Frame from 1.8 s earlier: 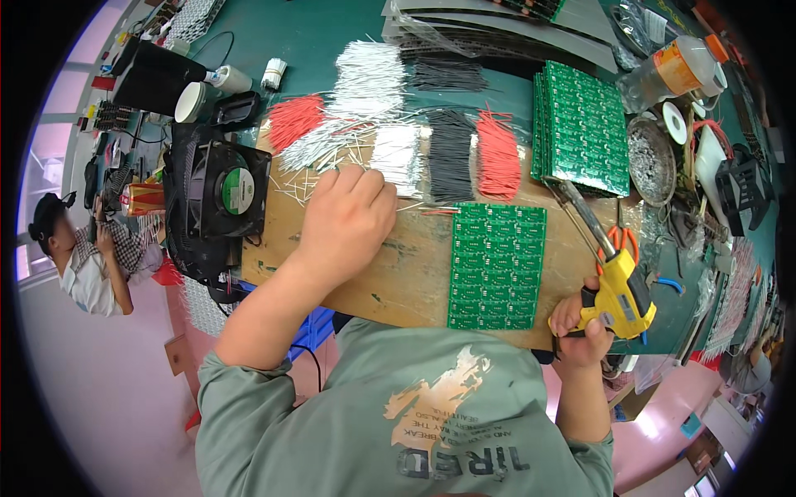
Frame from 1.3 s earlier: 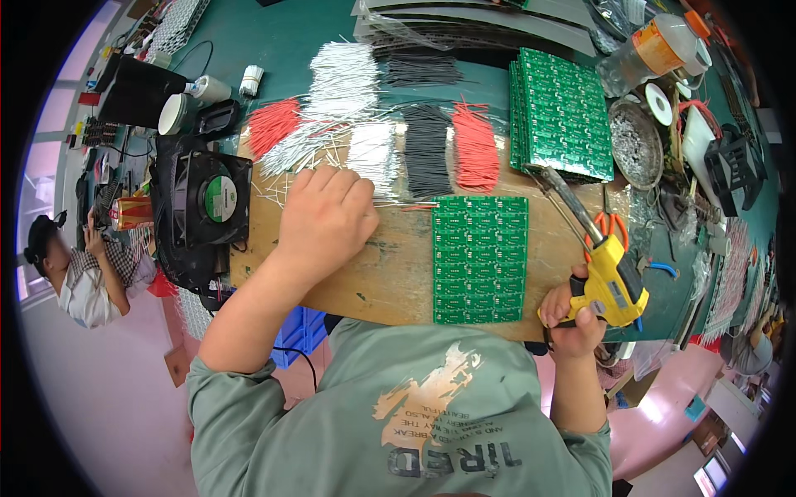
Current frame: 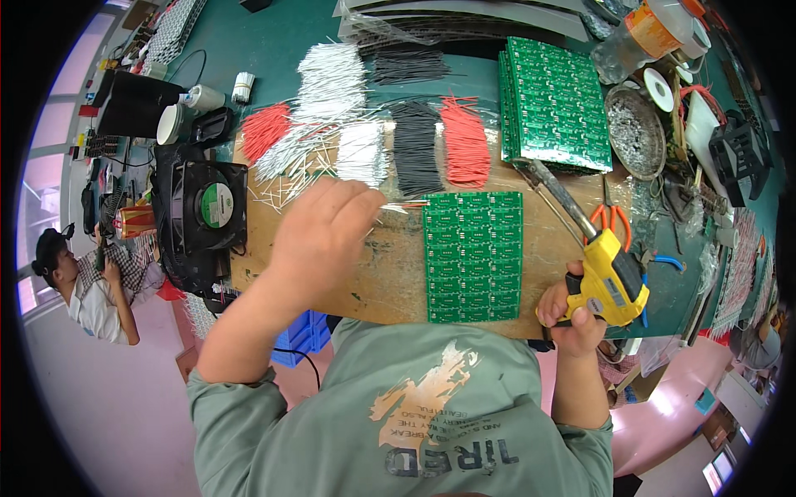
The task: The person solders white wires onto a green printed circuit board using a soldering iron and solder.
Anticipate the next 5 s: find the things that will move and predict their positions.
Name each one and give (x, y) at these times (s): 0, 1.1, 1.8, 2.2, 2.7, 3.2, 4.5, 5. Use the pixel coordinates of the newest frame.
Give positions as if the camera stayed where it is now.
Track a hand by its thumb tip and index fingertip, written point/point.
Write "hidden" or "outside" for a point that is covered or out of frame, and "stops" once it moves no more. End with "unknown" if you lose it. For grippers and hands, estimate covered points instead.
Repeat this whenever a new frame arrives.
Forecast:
yellow soldering gun: (608, 271) (560, 282) (560, 279) (561, 280) (569, 283) (565, 290) (561, 302) (563, 303)
small bunch of white wires: (378, 220) (427, 227) (427, 227) (427, 227) (427, 226) (424, 232) (423, 245) (424, 244)
left hand: (364, 220)/(376, 202) (403, 238)/(419, 218) (400, 238)/(419, 216) (401, 237)/(420, 217) (401, 237)/(419, 217) (400, 237)/(416, 216) (399, 253)/(412, 236) (400, 252)/(413, 235)
right hand: (573, 316)/(567, 255) (539, 333)/(529, 287) (541, 331)/(531, 286) (539, 333)/(528, 292) (547, 335)/(535, 279) (544, 340)/(532, 287) (538, 351)/(524, 312) (541, 347)/(527, 304)

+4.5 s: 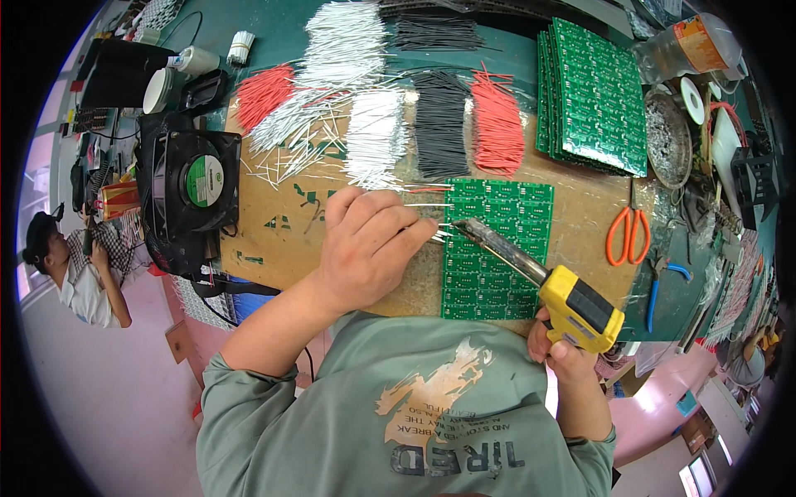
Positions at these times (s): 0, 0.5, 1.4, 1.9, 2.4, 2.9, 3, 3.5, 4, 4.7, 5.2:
yellow soldering gun: (575, 303) (578, 304) (578, 306) (586, 294) (582, 274) stops
small bunch of white wires: (439, 234) (439, 232) (439, 232) (433, 211) (444, 202) stops
left hand: (412, 240)/(428, 222) (413, 239)/(429, 221) (410, 236)/(428, 223) (405, 217)/(421, 200) (416, 208)/(432, 189) stops
right hand: (549, 352)/(535, 309) (554, 350)/(539, 301) (554, 353)/(538, 301) (554, 343)/(546, 287) (552, 327)/(549, 267) (555, 324)/(550, 265) stops

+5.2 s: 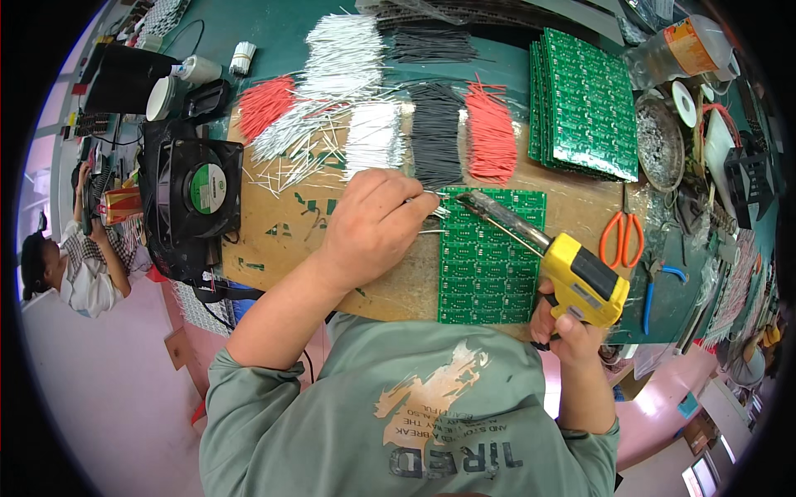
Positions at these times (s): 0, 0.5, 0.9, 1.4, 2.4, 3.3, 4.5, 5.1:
yellow soldering gun: (577, 275) (650, 303) (682, 308) (574, 281) (581, 279) (581, 274) stops
small bunch of white wires: (440, 211) (434, 211) (434, 210) (441, 211) (441, 211) (430, 202) (431, 200) (433, 193)
left hand: (413, 212)/(432, 199) (410, 213)/(429, 198) (408, 212)/(428, 198) (415, 212)/(432, 199) (417, 215)/(431, 199) (407, 200)/(419, 192) (411, 197)/(420, 190) (415, 188)/(420, 184)
right hand: (555, 324)/(544, 274) (615, 342)/(608, 280) (641, 326)/(648, 275) (546, 330)/(544, 281) (554, 327)/(550, 271) (551, 322)/(544, 273) stops

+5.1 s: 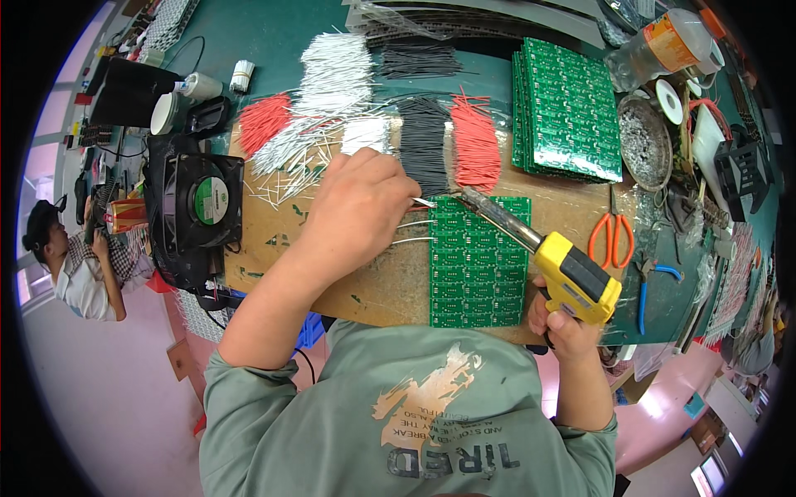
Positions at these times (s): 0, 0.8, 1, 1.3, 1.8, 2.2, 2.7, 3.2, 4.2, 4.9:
small bunch of white wires: (423, 203) (426, 218) (427, 217) (428, 221) (430, 219) (426, 213) (431, 207) (457, 243) (383, 257) (439, 202)
single white wire: hidden (439, 206) (439, 206) (439, 206) (439, 206) (438, 203) (435, 198) (436, 190) hidden hidden
left hand: (406, 198)/(410, 194) (406, 215)/(419, 203) (402, 218)/(422, 203) (401, 224)/(423, 208) (406, 216)/(424, 203) (402, 210)/(418, 198) (408, 207)/(423, 195) (431, 239)/(451, 232) (354, 259)/(379, 244) (420, 199)/(434, 190)
right hand: (543, 319)/(534, 272) (538, 324)/(533, 276) (538, 325)/(532, 277) (550, 320)/(540, 272) (550, 322)/(537, 273) (548, 321)/(540, 267) (547, 319)/(542, 264) (556, 311)/(543, 266) (551, 318)/(543, 264) (560, 317)/(544, 265)

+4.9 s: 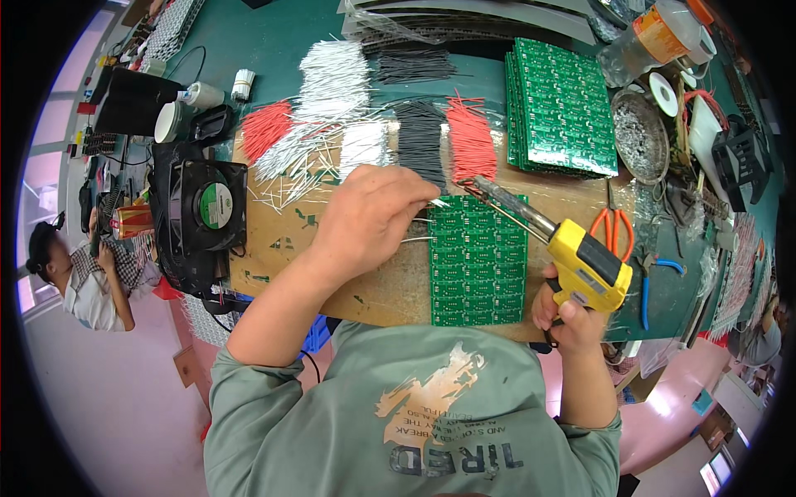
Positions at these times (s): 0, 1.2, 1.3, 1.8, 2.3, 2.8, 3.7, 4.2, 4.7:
yellow soldering gun: (582, 261) (563, 272) (563, 272) (560, 271) (564, 272) (569, 272) (692, 260) (605, 301) (570, 318)
small bunch of white wires: (438, 203) (427, 219) (427, 219) (428, 218) (429, 217) (428, 217) (422, 217) (428, 217) (426, 242)
left hand: (419, 200)/(432, 190) (404, 218)/(422, 207) (403, 218)/(422, 207) (402, 218)/(422, 207) (402, 216)/(422, 207) (402, 216)/(422, 207) (401, 213)/(417, 204) (402, 215)/(422, 206) (398, 244)/(419, 231)
right hand: (562, 314)/(545, 262) (538, 320)/(530, 284) (537, 320)/(530, 284) (537, 319)/(530, 284) (537, 319)/(532, 283) (546, 319)/(536, 282) (660, 273)/(672, 249) (572, 343)/(564, 282) (539, 369)/(531, 313)

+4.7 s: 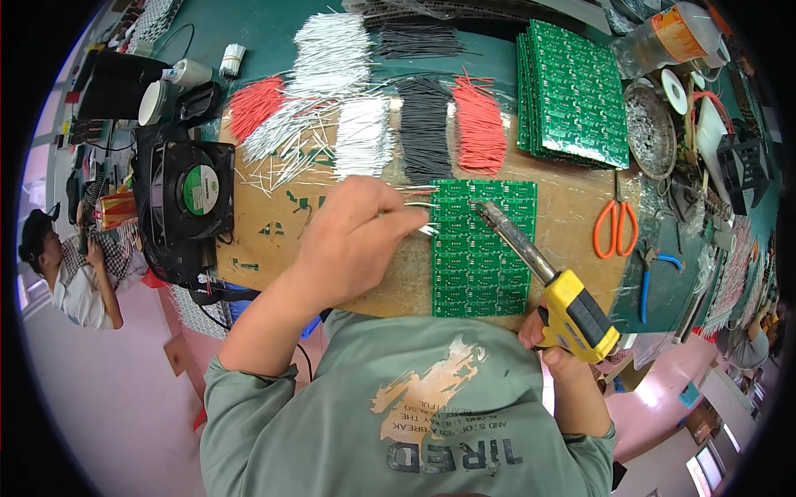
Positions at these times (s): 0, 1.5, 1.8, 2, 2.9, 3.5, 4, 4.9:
yellow soldering gun: (573, 311) (560, 315) (558, 322) (558, 327) (556, 325) (563, 322) (560, 332) (557, 338)
small bunch of white wires: (428, 229) (430, 229) (428, 240) (428, 244) (428, 246) (430, 244) (429, 245) (433, 263)
left hand: (397, 230)/(421, 217) (398, 241)/(419, 225) (399, 250)/(419, 235) (400, 254)/(421, 239) (399, 258)/(421, 239) (399, 258)/(420, 239) (401, 255)/(420, 239) (403, 276)/(424, 259)
right hand: (541, 362)/(533, 303) (525, 354)/(529, 337) (522, 361)/(528, 346) (521, 366)/(528, 352) (521, 363)/(528, 347) (533, 375)/(527, 318) (531, 370)/(531, 360) (526, 375)/(530, 369)

